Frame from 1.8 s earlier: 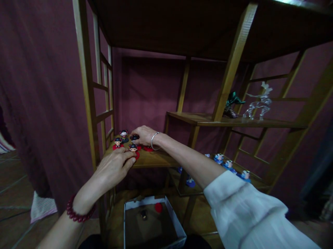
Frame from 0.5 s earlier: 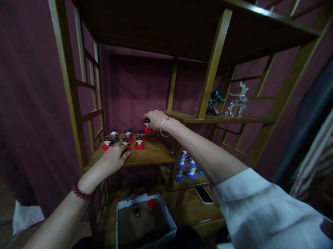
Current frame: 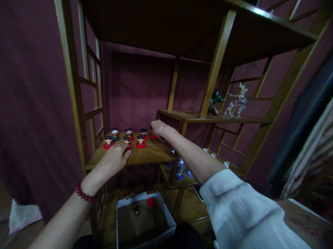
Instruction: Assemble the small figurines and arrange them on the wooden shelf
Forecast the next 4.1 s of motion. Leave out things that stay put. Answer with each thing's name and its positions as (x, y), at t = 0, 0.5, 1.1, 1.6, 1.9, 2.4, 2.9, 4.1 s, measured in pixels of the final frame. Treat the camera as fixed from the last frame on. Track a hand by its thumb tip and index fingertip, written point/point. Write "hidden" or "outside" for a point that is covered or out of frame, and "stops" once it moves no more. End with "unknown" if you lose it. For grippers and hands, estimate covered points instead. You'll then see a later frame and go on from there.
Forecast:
small black-haired figurine on red base: (153, 133) (150, 135) (147, 132) stops
right hand: (157, 137)/(153, 130) (153, 140)/(151, 132) (147, 127)/(144, 123) (119, 130)/(114, 124) (116, 135)/(110, 130) (113, 135)/(108, 131) (114, 135)/(109, 131) (120, 134)/(117, 128)

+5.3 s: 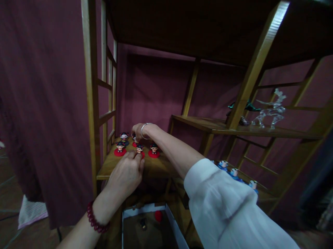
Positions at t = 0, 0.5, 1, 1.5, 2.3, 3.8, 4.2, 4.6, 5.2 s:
black-hatted figurine on red base: hidden (156, 139) (153, 140) (149, 141) stops
right hand: (139, 144)/(133, 138) (152, 141)/(146, 133) (158, 143)/(152, 139) (151, 146)/(148, 140) (151, 143)/(147, 141) (152, 145)/(147, 141) (138, 142)/(136, 133) (137, 142)/(136, 137) (142, 142)/(139, 134)

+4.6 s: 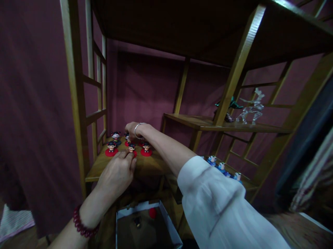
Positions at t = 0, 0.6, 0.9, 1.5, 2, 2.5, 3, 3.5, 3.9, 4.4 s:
right hand: (129, 141)/(128, 136) (134, 141)/(130, 133) (148, 136)/(142, 129) (146, 142)/(141, 138) (145, 144)/(141, 139) (130, 138)/(126, 129) (130, 139)/(125, 135) (130, 141)/(126, 135) (116, 137)/(114, 129) (117, 139)/(112, 135)

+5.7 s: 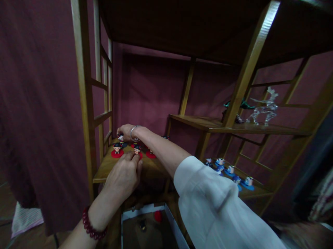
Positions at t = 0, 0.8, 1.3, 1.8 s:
left hand: (141, 161)/(141, 160) (140, 160)/(141, 156) (141, 161)/(141, 157) (142, 152)/(142, 152)
right hand: (124, 141)/(118, 137) (133, 128)/(126, 123) (161, 136)/(156, 130) (165, 148)/(159, 139)

